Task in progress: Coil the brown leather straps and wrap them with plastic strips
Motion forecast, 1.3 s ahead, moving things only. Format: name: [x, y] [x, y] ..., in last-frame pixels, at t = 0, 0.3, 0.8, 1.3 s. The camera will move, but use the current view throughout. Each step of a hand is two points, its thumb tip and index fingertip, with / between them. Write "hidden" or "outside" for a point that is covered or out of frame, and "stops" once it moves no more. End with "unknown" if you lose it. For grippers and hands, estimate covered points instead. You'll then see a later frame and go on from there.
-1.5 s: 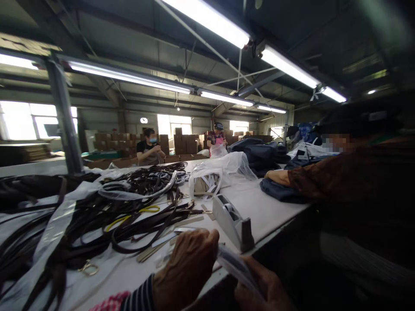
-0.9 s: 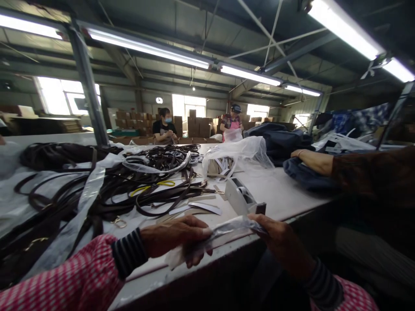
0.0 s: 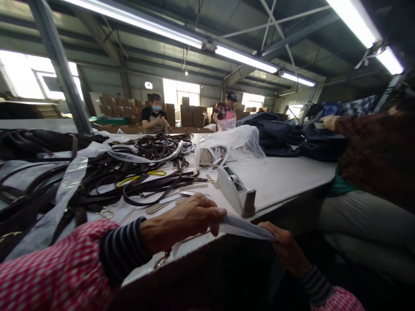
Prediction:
brown leather strap in plastic sleeve: [237, 226] [236, 235] [229, 242] [225, 241]
left hand: [231, 214]/[216, 238] [248, 219]/[230, 240] [220, 256]/[220, 277] [214, 255]/[218, 280]
right hand: [264, 234]/[254, 234] [247, 247]/[249, 224] [254, 216]/[244, 207] [245, 212]/[234, 206]

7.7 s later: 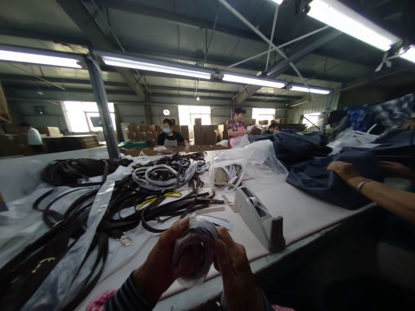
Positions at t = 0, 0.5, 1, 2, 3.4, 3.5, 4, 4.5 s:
brown leather strap in plastic sleeve: [193, 251] [199, 248] [189, 243] [192, 249] [171, 225] [169, 226] [178, 223] [187, 237]
white and brown cardboard strip: hidden hidden hidden hidden [206, 216] [206, 218] [193, 229] [204, 253]
right hand: [215, 240]/[204, 242] [207, 242]/[208, 247] [194, 251]/[198, 241] [195, 259]/[193, 252] [213, 221]/[211, 224] [214, 218]/[211, 223] [188, 229]/[198, 242] [208, 251]/[200, 238]

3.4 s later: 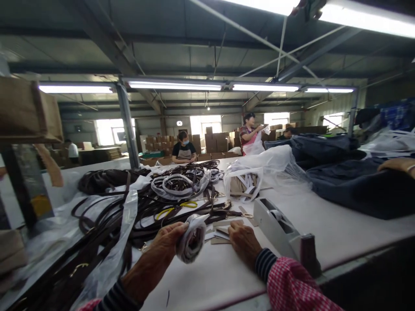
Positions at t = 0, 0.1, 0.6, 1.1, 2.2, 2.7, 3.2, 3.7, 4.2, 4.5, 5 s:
brown leather strap in plastic sleeve: [191, 239] [189, 240] [198, 238] [208, 254] [220, 271] [217, 265] [229, 266] [225, 255] [234, 251] [229, 244] [221, 244]
white and brown cardboard strip: [224, 230] [224, 232] [213, 244] [227, 274] [225, 271] hidden hidden hidden [232, 252] [229, 250] [222, 248]
left hand: [191, 224]/[192, 239] [188, 224]/[191, 236] [196, 229]/[199, 237] [208, 238]/[209, 252] [219, 266]/[226, 249] [225, 280]/[223, 271] [225, 273]/[238, 276] [233, 257]/[225, 270] [238, 255]/[233, 263] [230, 254]/[229, 253] [222, 254]/[221, 250]
right hand: [232, 235]/[229, 239] [232, 233]/[230, 238] [209, 245]/[219, 259] [231, 272]/[221, 256] [228, 281]/[223, 271] [222, 274]/[224, 278] [235, 274]/[233, 285] [241, 274]/[228, 262] [246, 271]/[232, 241] [298, 222]/[298, 229] [304, 229]/[311, 235]

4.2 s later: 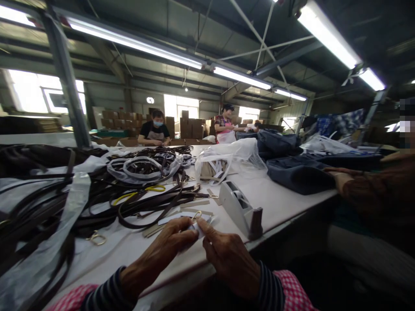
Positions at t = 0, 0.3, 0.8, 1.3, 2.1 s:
brown leather strap in plastic sleeve: [196, 228] [193, 223] [186, 224] [190, 220] [195, 231]
white and brown cardboard strip: [195, 230] [192, 228] [187, 228] [191, 222] [195, 232]
piece of clear tape: hidden hidden [255, 208] [259, 218] [200, 233]
left hand: [200, 231]/[195, 239] [193, 232]/[192, 231] [186, 233]/[185, 230] [192, 225]/[191, 229] [196, 239]/[194, 242]
right hand: [206, 243]/[196, 220] [253, 200]/[252, 205] [256, 205]/[260, 209] [259, 221]/[267, 230] [198, 233]/[206, 248]

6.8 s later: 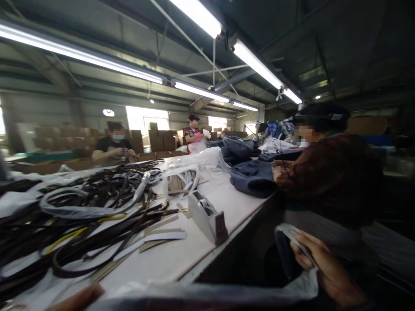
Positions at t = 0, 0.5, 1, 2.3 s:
brown leather strap in plastic sleeve: [259, 289] [179, 270] [178, 250] [186, 233]
right hand: [291, 233]/[296, 245] [171, 278]/[179, 235] [196, 249]/[195, 238] [217, 203]/[209, 196]

